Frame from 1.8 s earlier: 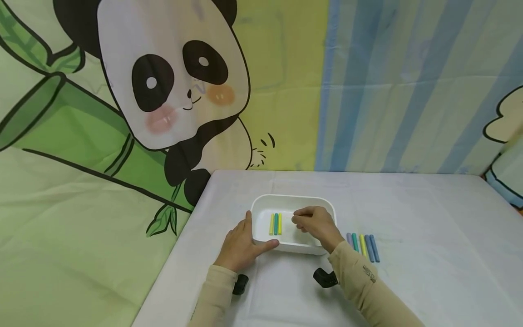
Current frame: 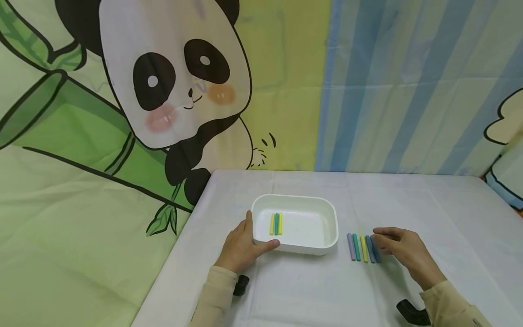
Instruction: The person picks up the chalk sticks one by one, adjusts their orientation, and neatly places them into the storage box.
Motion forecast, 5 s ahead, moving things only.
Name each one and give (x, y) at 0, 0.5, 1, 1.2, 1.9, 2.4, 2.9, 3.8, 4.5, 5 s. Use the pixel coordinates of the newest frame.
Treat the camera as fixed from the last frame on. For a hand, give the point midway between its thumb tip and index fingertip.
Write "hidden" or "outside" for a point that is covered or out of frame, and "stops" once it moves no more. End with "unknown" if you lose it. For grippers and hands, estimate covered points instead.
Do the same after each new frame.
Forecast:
blue chalk stick: (377, 250) (377, 250) (376, 249) (377, 248) (377, 249) (379, 248) (374, 242) (351, 229) (323, 218) (304, 218)
right hand: (373, 232) (377, 240) (375, 243) (375, 244) (374, 245) (379, 242) (374, 236) (350, 225) (322, 213) (304, 214)

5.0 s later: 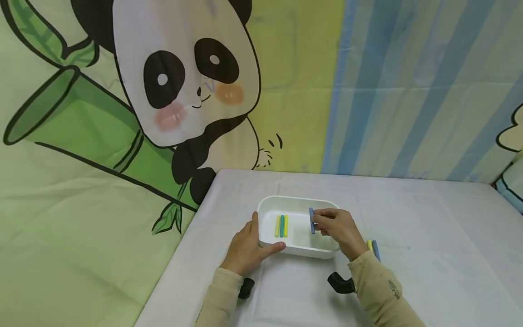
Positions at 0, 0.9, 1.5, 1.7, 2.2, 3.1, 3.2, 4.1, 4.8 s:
blue chalk stick: (312, 221) (295, 222) (292, 225) stops
right hand: (311, 217) (294, 219) (290, 222) (289, 223) (288, 224) (290, 224) (291, 224) (312, 226) (354, 229)

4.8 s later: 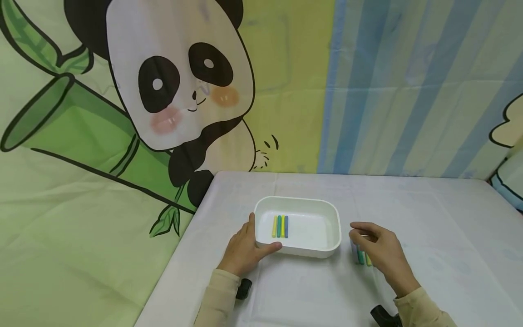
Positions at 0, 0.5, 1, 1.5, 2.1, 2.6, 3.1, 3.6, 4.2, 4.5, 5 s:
blue chalk stick: (373, 252) (373, 252) (373, 252) (373, 252) (373, 251) (374, 251) (374, 246) (362, 237) (343, 232) (334, 226) (321, 221)
right hand: (348, 228) (376, 240) (375, 244) (372, 247) (373, 248) (374, 246) (373, 240) (360, 233) (342, 227) (333, 222) (320, 216)

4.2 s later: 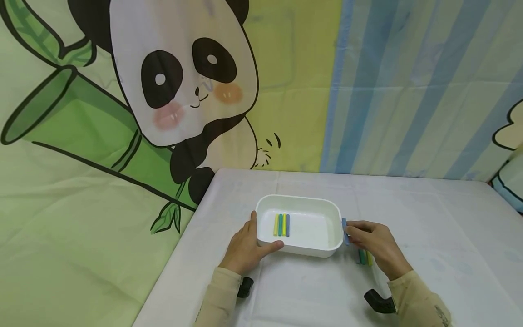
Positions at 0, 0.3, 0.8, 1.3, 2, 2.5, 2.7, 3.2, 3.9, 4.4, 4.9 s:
blue chalk stick: (346, 232) (336, 226) (324, 220) (315, 217) (305, 217) (297, 220) (294, 223) stops
right hand: (344, 227) (335, 221) (323, 216) (313, 214) (305, 214) (296, 218) (294, 221) (291, 224) (291, 225) (291, 223) (289, 217)

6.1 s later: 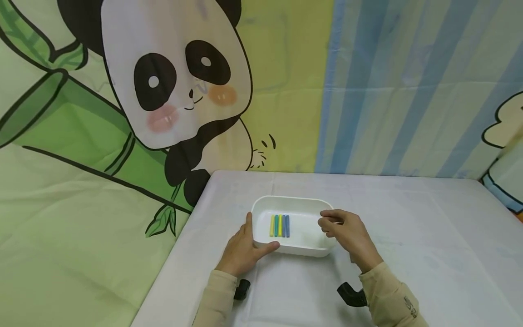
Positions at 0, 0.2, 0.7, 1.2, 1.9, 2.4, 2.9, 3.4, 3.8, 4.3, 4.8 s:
yellow chalk stick: (363, 251) (363, 251) (363, 251) (363, 251) (364, 251) (364, 251) (365, 250) (365, 250) (364, 248) (362, 241) (354, 234)
right hand: (319, 218) (327, 221) (348, 226) (365, 237) (366, 244) (364, 246) (365, 245) (365, 244) (364, 242) (361, 236) (353, 229)

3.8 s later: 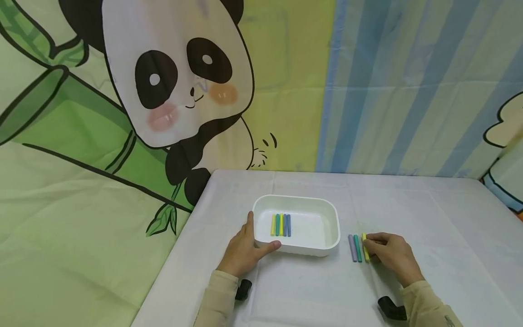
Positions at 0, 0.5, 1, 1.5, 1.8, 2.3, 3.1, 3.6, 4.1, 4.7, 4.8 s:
yellow chalk stick: (366, 247) (364, 241) (356, 234) (346, 228) (337, 226) (327, 222) (316, 218) (310, 219) (303, 220) (295, 222) (294, 223)
right hand: (366, 241) (363, 235) (355, 229) (344, 222) (336, 220) (326, 215) (315, 214) (308, 215) (302, 215) (294, 219) (293, 219)

